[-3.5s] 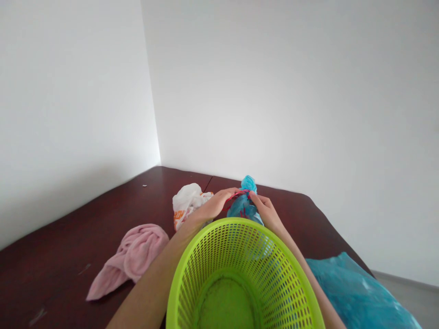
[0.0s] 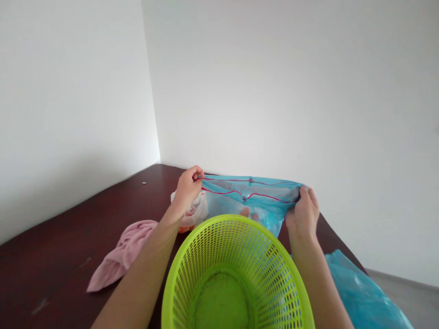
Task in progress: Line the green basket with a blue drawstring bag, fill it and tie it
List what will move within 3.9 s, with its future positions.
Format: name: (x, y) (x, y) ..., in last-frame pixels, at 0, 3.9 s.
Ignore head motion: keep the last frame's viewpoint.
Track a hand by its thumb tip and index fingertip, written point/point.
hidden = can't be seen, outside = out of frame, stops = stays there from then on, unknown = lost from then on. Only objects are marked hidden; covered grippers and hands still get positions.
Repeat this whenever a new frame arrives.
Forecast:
blue drawstring bag: (251, 198) (303, 200)
right hand: (299, 183)/(299, 191) (366, 170)/(369, 175)

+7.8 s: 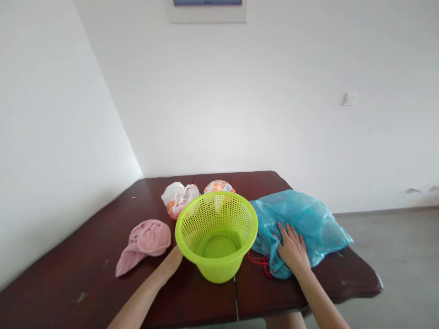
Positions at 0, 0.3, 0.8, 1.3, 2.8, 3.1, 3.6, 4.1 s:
blue drawstring bag: (305, 222) (301, 223) (301, 223) (299, 218) (277, 195) stops
blue drawstring bag: (276, 260) (276, 260) (276, 260) (276, 260) (302, 243) (309, 264) outside outside
right hand: (277, 235)/(280, 224) (282, 230)/(280, 223) (277, 255)/(277, 253) (271, 226)/(275, 228) (281, 268)/(286, 254) (285, 273)/(287, 274) (278, 327)/outside outside

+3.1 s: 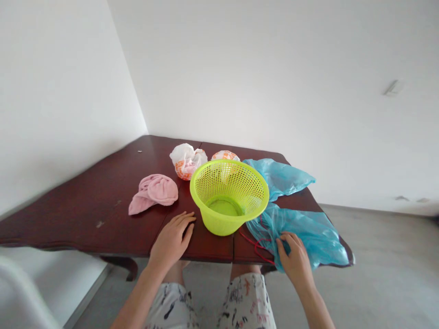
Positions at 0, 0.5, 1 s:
blue drawstring bag: (303, 236) (282, 277) outside
left hand: (192, 224)/(197, 219) (224, 260)/(240, 271) (255, 300)/(256, 292)
right hand: (277, 238)/(278, 240) (273, 273)/(283, 290) (260, 299)/(260, 305)

